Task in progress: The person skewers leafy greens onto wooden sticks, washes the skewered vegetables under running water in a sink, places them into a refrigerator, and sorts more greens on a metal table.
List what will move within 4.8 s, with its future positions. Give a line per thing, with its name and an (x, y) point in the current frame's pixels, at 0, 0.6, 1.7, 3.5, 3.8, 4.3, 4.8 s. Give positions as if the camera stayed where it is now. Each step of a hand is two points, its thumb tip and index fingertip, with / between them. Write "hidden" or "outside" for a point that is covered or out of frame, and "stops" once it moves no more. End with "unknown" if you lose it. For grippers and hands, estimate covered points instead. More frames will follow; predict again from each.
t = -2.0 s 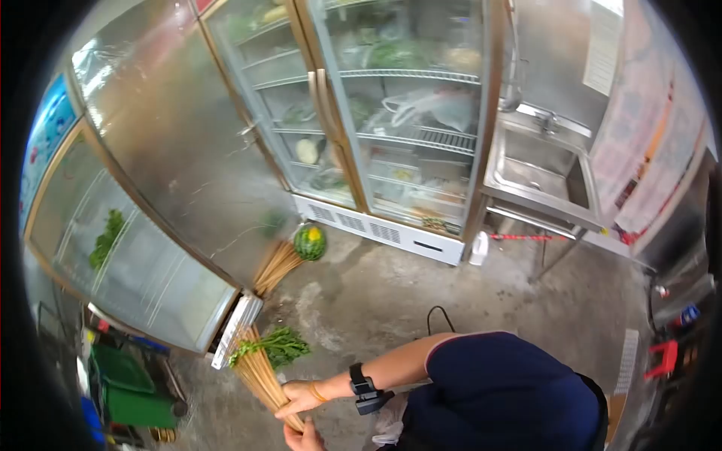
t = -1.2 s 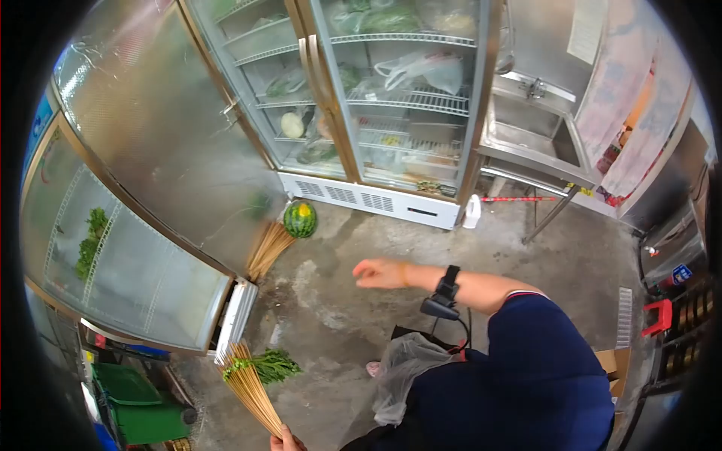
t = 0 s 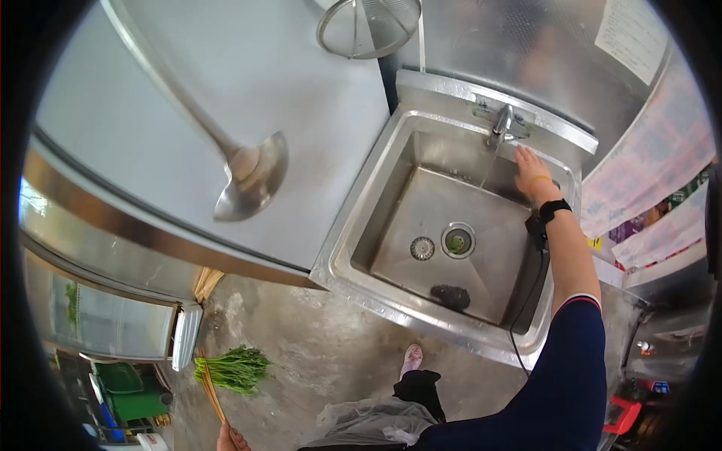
bundle of skewered greens: (222, 377) (259, 407) (274, 438) hidden (119, 424) (107, 418) (100, 403)
left hand: (222, 421)/(231, 434) (274, 448)/outside outside unknown
right hand: (522, 173)/(519, 147) (541, 152)/(538, 136) (541, 185)/(538, 160) unknown

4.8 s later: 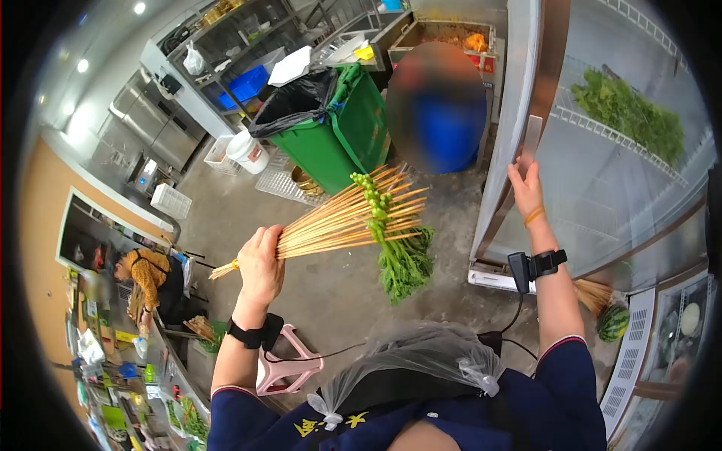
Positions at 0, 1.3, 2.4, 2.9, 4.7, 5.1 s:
bundle of skewered greens: (355, 225) (620, 195) (609, 199) (593, 190) hidden hidden
single glass refrigerator door: (604, 152) (651, 327) (634, 348) (636, 336) hidden hidden
left hand: (282, 244)/(282, 228) (592, 187)/(584, 185) (587, 173)/(579, 174) (569, 160)/(568, 149) unknown
right hand: (511, 162)/(518, 154) (606, 445)/(614, 439) outside (598, 446)/(598, 450) unknown

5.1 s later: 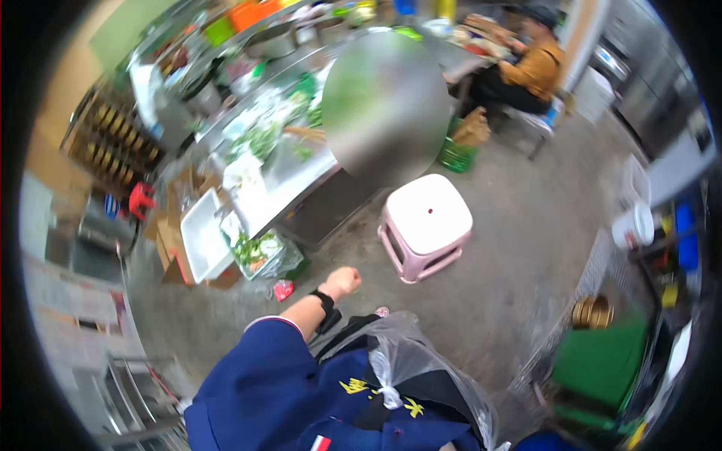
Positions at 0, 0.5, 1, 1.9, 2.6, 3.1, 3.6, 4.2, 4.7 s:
large bunch of leafy greens: (340, 104) (340, 104) (340, 104) (340, 104) (346, 104) (349, 94) (350, 87) stops
red vegetable tie: hidden (360, 95) (360, 95) (360, 95) (360, 95) (360, 95) (350, 90) (341, 84) (341, 84)
left hand: (358, 280)/(357, 279) (297, 217)/(298, 219) (322, 141)/(315, 132) (323, 139)/(318, 130) (350, 113)/(347, 117) (337, 96)/(338, 102) (333, 102)/(335, 104) (327, 107)/(328, 106) (327, 142)/(312, 136)
right hand: (522, 438)/(524, 437) (470, 208)/(475, 205) (363, 98)/(362, 83) (370, 102)/(370, 84) (376, 89)/(372, 86) (372, 82)/(370, 87) (362, 98)/(359, 96) (339, 111)/(333, 101) (335, 102)/(327, 101)

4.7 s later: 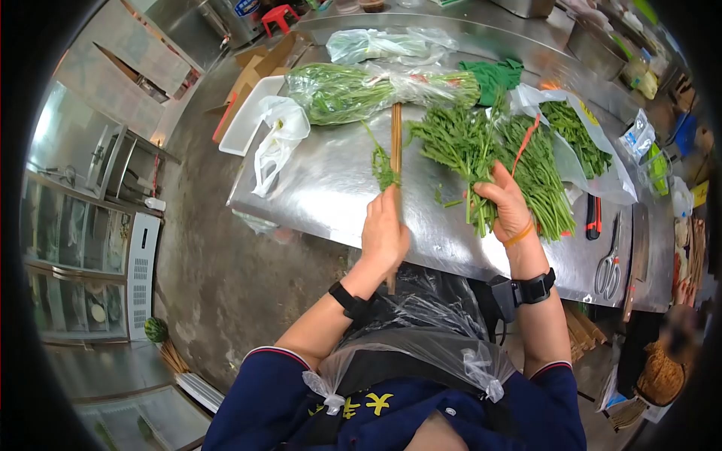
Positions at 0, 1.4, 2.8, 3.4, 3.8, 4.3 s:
bunch of bare wooden skewers: (395, 180) (361, 183) stops
large bunch of leafy greens: (536, 175) (536, 175) (536, 175) (520, 167) (550, 155) (555, 169)
small handful of leafy greens: (466, 158) (439, 170) (425, 171) stops
thick handful of leafy greens: hidden hidden (552, 149) (531, 161) (559, 142) (572, 164)
red vegetable tie: (522, 147) (522, 147) (522, 147) (518, 197) (527, 186) (527, 170)
left hand: (399, 218)/(389, 184) (429, 185)/(446, 174) (519, 245)/(524, 221) (516, 242)/(519, 217) (514, 244)/(517, 217) (525, 228)/(530, 207)
right hand: (478, 184)/(475, 158) (565, 229)/(578, 210) (565, 196)/(570, 175) (532, 215)/(547, 193) (570, 184)/(574, 177) (566, 195)/(562, 189)

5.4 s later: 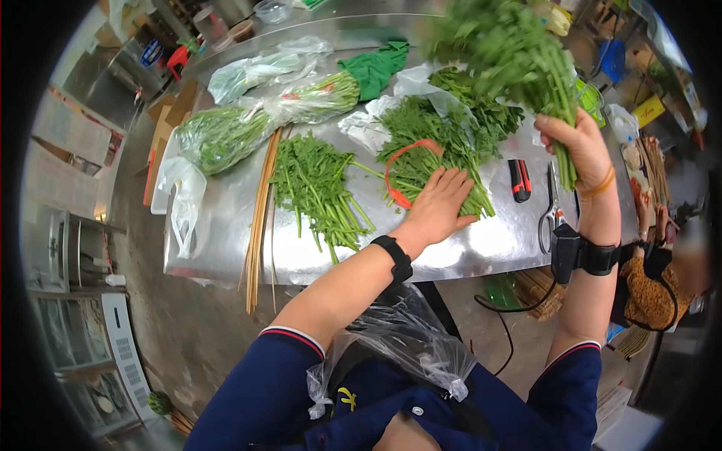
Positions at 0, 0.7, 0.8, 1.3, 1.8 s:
thick handful of leafy greens: (519, 68) (293, 150) (297, 191) (305, 191) (305, 179)
red vegetable tie: (390, 167) (390, 167) (390, 167) (361, 150) (407, 158)
left hand: (472, 215)/(471, 176) (297, 243)/(291, 234) (300, 237)/(290, 224) (317, 223)/(299, 210) (303, 201)/(310, 204)
right hand: (538, 122)/(535, 113) (319, 193)/(328, 169) (326, 214)/(333, 188) (398, 129)/(401, 125) (324, 216)/(342, 180)

